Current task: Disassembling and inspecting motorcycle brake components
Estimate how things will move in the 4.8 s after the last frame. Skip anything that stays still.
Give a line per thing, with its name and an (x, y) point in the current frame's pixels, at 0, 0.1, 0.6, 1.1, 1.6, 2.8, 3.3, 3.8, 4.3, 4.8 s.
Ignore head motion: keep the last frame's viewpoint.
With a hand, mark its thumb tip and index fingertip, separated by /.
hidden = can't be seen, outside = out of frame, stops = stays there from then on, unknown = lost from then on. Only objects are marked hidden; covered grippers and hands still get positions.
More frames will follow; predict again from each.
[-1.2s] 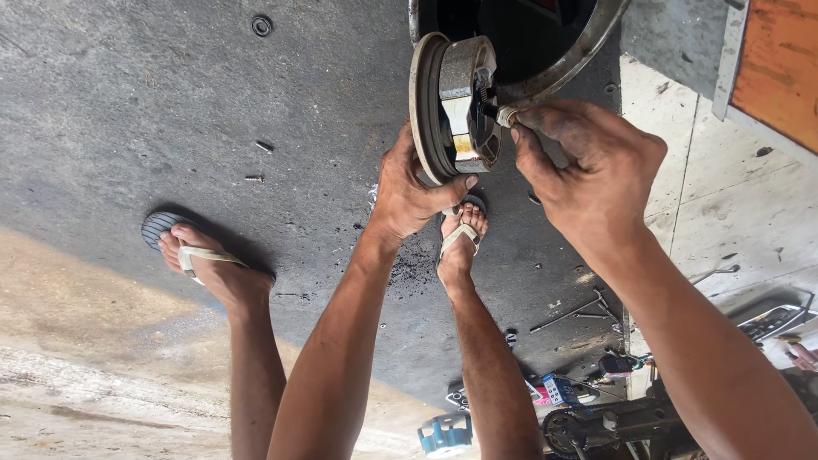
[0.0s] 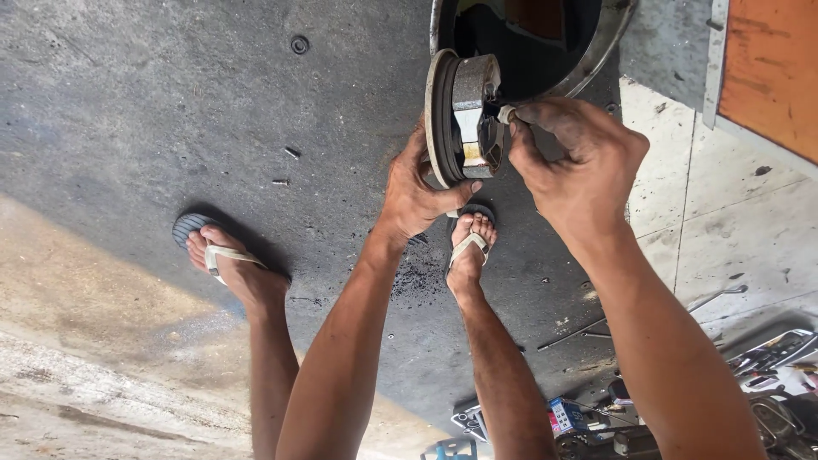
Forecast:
round drum brake plate with shoes: (463, 119) (454, 118) (403, 237) hidden hidden hidden hidden hidden hidden outside
small beige applicator: (506, 114) (497, 115) (497, 209) hidden hidden hidden hidden hidden hidden hidden
left hand: (476, 193)/(450, 113) (470, 194)/(443, 118) (445, 277)/(426, 237) outside outside unknown
right hand: (521, 125)/(527, 106) (512, 127)/(515, 111) (512, 216)/(512, 201) outside unknown

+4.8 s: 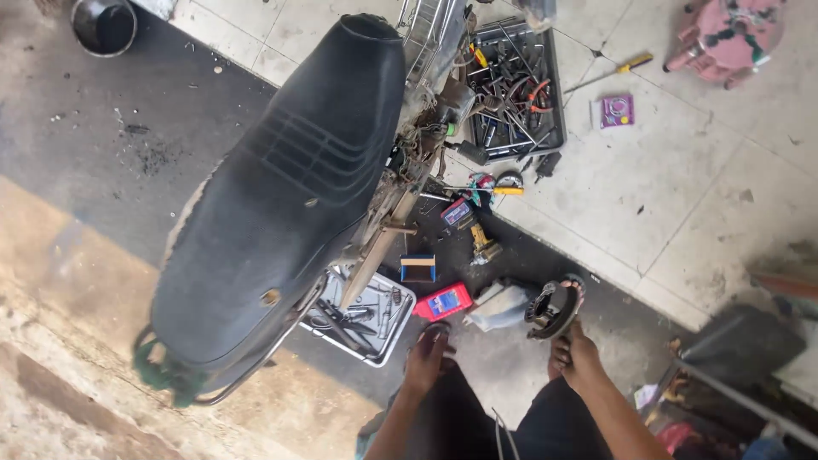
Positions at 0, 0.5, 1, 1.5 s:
round drum brake plate with shoes: (556, 308) (494, 210) (527, 213) (527, 213)
left hand: (441, 338)/(444, 332) (483, 373)/(478, 370) (471, 379)/(451, 360) unknown
right hand: (574, 315)/(559, 331) (493, 228)/(508, 213) (518, 288)/(528, 292) unknown

